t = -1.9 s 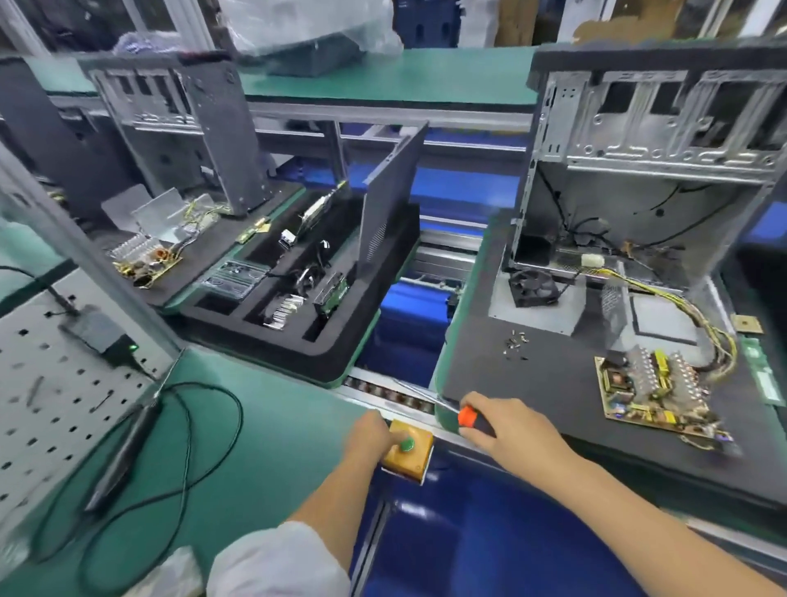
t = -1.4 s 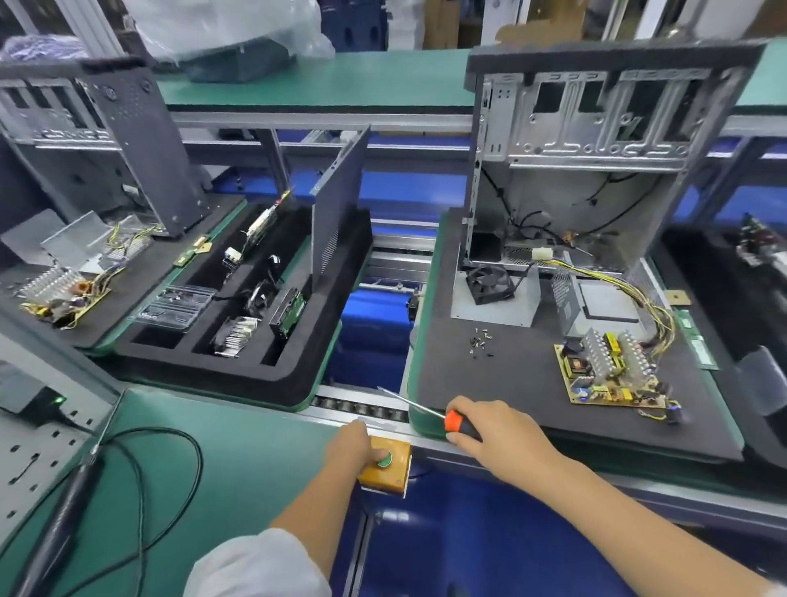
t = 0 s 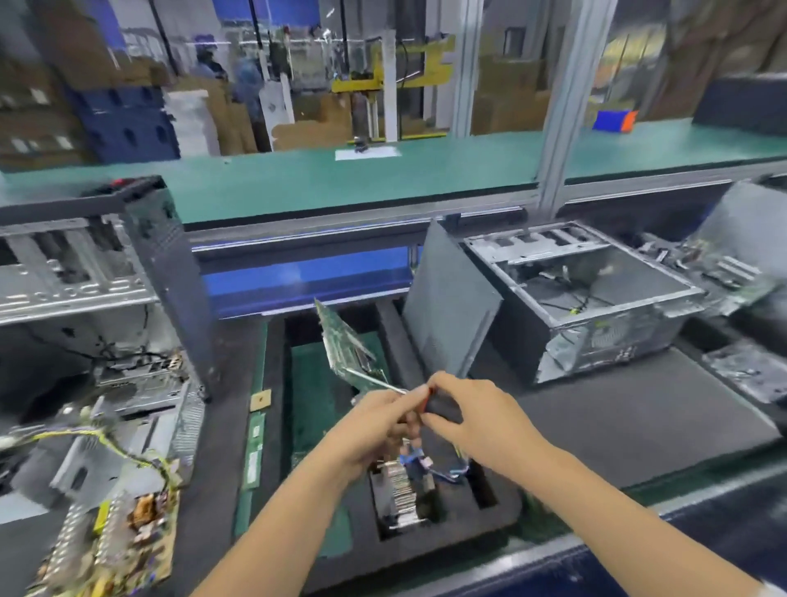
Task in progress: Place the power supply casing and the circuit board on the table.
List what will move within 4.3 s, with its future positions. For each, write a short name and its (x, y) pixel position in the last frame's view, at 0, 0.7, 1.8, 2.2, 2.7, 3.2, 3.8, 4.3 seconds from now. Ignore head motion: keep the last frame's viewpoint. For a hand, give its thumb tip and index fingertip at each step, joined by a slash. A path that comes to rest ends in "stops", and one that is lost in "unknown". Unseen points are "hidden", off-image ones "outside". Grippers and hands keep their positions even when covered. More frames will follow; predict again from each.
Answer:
orange and black screwdriver: (416, 398) (560, 327) (659, 279) (700, 257) (676, 274) (673, 281) (656, 256) (630, 248)
open black computer chassis: (575, 302) (575, 302) (602, 287) (613, 285) (600, 289) (606, 288) (593, 301) (582, 305)
left hand: (428, 388)/(421, 417) (576, 328)/(574, 347) (606, 308)/(586, 330) (610, 303)/(584, 330) (605, 303)/(568, 323) (609, 308)/(589, 338) (523, 284)/(496, 271) (504, 282)/(483, 285)
right hand: (420, 412)/(426, 396) (565, 339)/(559, 326) (669, 295)/(668, 297) (704, 263)/(704, 273) (681, 281)/(679, 284) (680, 288)/(687, 293) (661, 265)/(668, 257) (622, 258)/(637, 262)

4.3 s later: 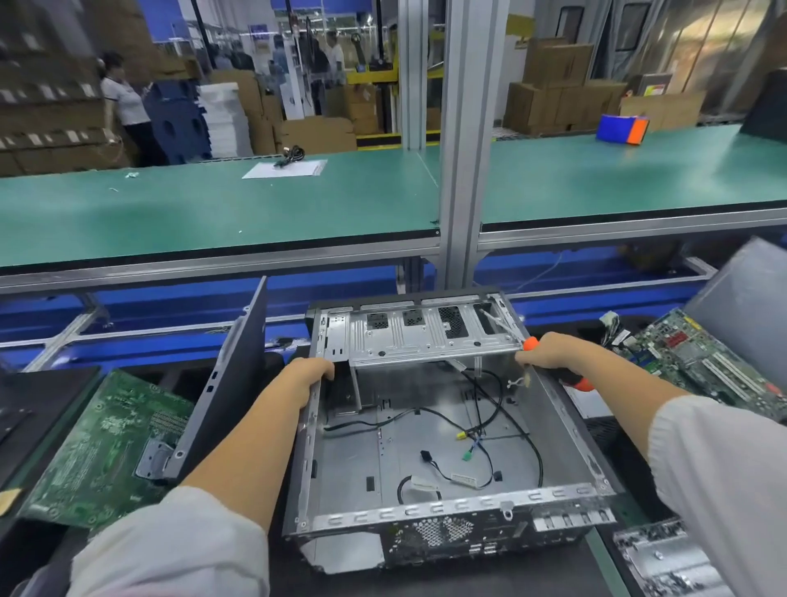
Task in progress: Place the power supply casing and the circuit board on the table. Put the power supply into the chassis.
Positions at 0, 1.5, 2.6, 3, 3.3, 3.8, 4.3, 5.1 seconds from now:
orange and black screwdriver: (531, 345) (538, 331) (569, 468) (539, 441) (490, 420) (474, 421) (435, 440) (322, 488)
open black computer chassis: (440, 425) (411, 317) (388, 314) stops
gray metal power supply with cables: (593, 401) (593, 401) (593, 401) (593, 401) (594, 386) (583, 393) (605, 393) (449, 513)
left hand: (333, 380)/(318, 375) (307, 357)/(303, 329) (501, 449)/(504, 435) (524, 413)/(553, 429) (475, 397)/(499, 405) (457, 394)/(481, 403) (415, 405)/(448, 421) (305, 445)/(330, 465)
right hand: (516, 359)/(539, 367) (526, 339)/(535, 333) (554, 459)/(580, 493) (557, 454)/(552, 462) (566, 410)/(572, 385) (563, 401)/(602, 369) (593, 408)/(671, 365) (409, 553)/(429, 464)

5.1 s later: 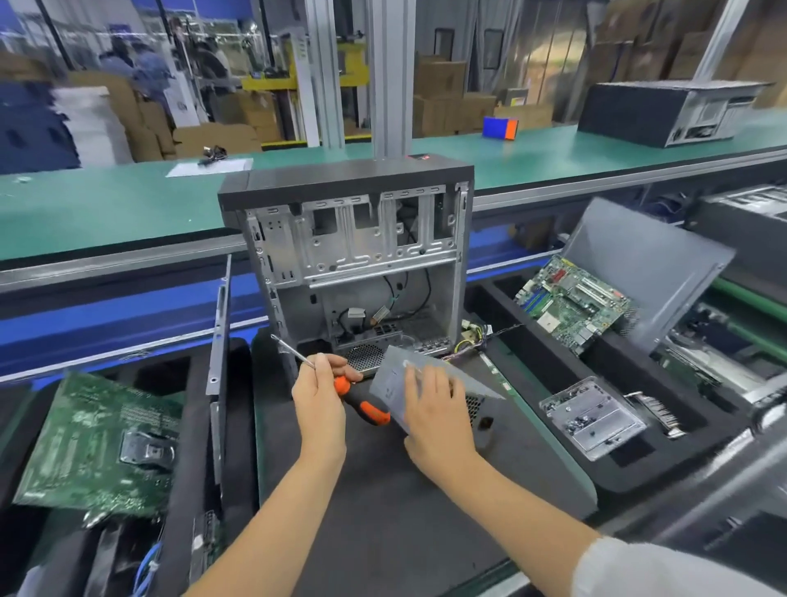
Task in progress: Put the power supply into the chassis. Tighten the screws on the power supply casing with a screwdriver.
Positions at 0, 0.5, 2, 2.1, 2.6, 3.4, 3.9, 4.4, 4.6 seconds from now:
orange and black screwdriver: (341, 385) (322, 387) (396, 349) (387, 350) (367, 371) (360, 380) (365, 342) stops
gray metal power supply with cables: (433, 396) (418, 420) (413, 437) stops
left hand: (320, 358)/(344, 366) (299, 360)/(324, 365) (378, 324)/(399, 330) (370, 323)/(391, 328) (356, 349)/(366, 362) (341, 349)/(356, 363) (338, 345)/(359, 344) (355, 412)/(358, 394) (355, 424)/(361, 400)
right hand: (409, 429)/(414, 360) (415, 445)/(402, 408) (497, 304)/(489, 306) (496, 307)/(493, 317) (474, 326)/(471, 329) (475, 321)/(474, 323) (375, 350)/(371, 326) (351, 318)/(369, 319) (347, 324)/(363, 320)

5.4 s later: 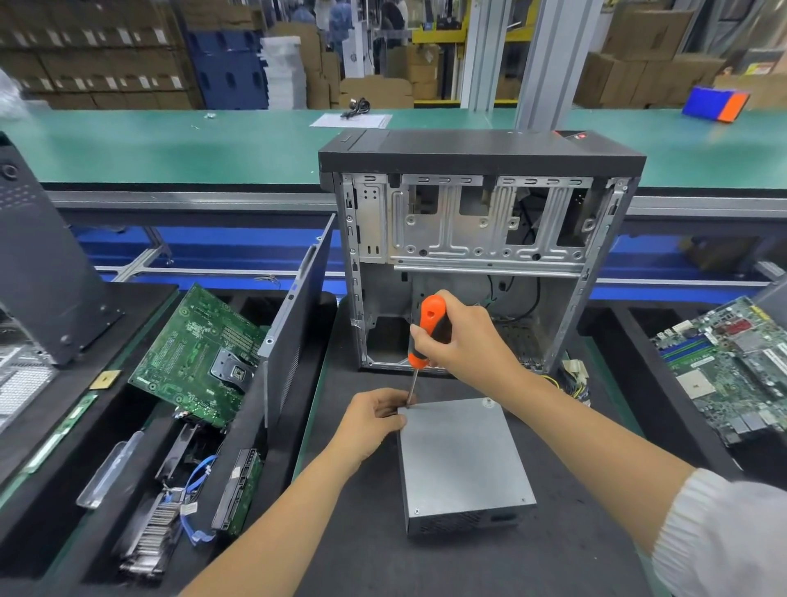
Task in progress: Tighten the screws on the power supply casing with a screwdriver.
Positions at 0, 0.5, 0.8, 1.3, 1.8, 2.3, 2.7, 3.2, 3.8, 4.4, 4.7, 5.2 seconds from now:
left hand: (401, 421)/(414, 400) (410, 402)/(418, 389) (412, 391)/(418, 387) (413, 379)/(430, 372) (414, 378)/(431, 384) (426, 370)/(437, 371) (432, 365)/(438, 369) stops
right hand: (407, 328)/(424, 320) (402, 333)/(427, 328) (381, 305)/(437, 305) (432, 333)/(417, 310) (394, 329)/(427, 319) (385, 319)/(423, 301) (380, 327)/(433, 306) (379, 320)/(425, 307) (418, 326)/(394, 317) (417, 330)/(401, 304) (375, 319)/(427, 297) (371, 314)/(425, 296)

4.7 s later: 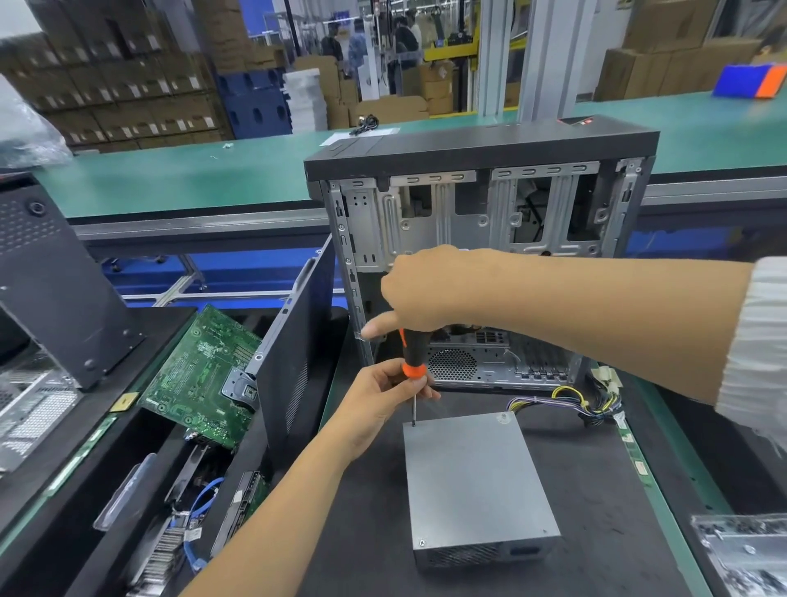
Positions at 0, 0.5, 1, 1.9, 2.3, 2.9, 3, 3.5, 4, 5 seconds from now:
orange and black screwdriver: (414, 363) (416, 363) (414, 364) (414, 354) (470, 337) (531, 339) (530, 340) (524, 352) stops
left hand: (426, 377)/(433, 378) (428, 377)/(434, 378) (429, 376)/(433, 378) (415, 416)/(415, 413) (415, 372)/(432, 370) (493, 419)/(499, 413) (495, 424)/(501, 412) (500, 427)/(503, 404) stops
right hand: (363, 329)/(418, 303) (358, 324)/(415, 301) (367, 330)/(418, 305) (403, 323)/(420, 316) (442, 313)/(471, 286) (507, 297)/(556, 288) (508, 299)/(557, 289) (501, 317)/(550, 308) (501, 318)/(547, 311) (510, 326)/(511, 317)

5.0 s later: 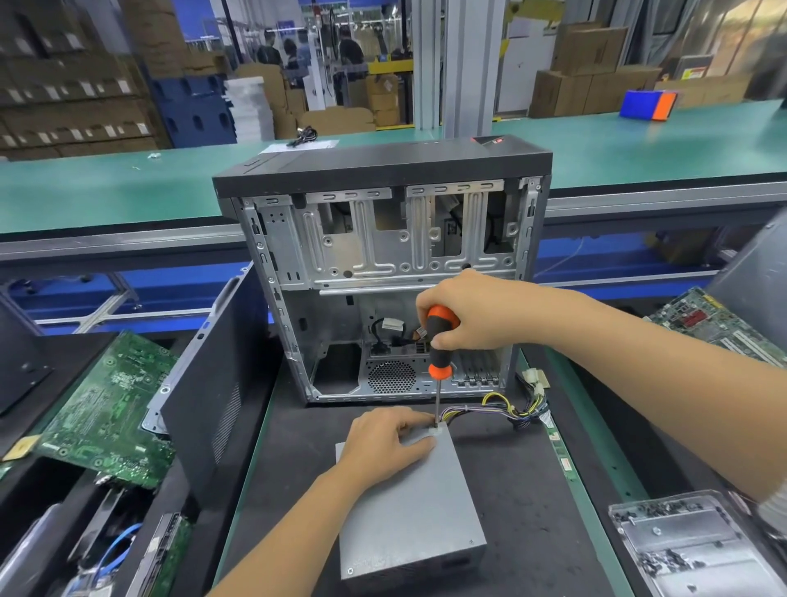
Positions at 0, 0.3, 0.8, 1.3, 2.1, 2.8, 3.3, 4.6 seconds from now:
left hand: (433, 435)/(439, 417) (444, 408)/(452, 403) (446, 410)/(449, 418) (445, 406)/(452, 419) (447, 410)/(447, 423) (447, 410)/(450, 422) (448, 410)/(446, 419) (447, 411)/(444, 417)
right hand: (430, 340)/(431, 330) (448, 342)/(427, 337) (420, 338)/(439, 331) (429, 335)/(464, 334) (421, 330)/(472, 319) (419, 351)/(460, 325) (411, 329)/(479, 321) (440, 331)/(457, 322)

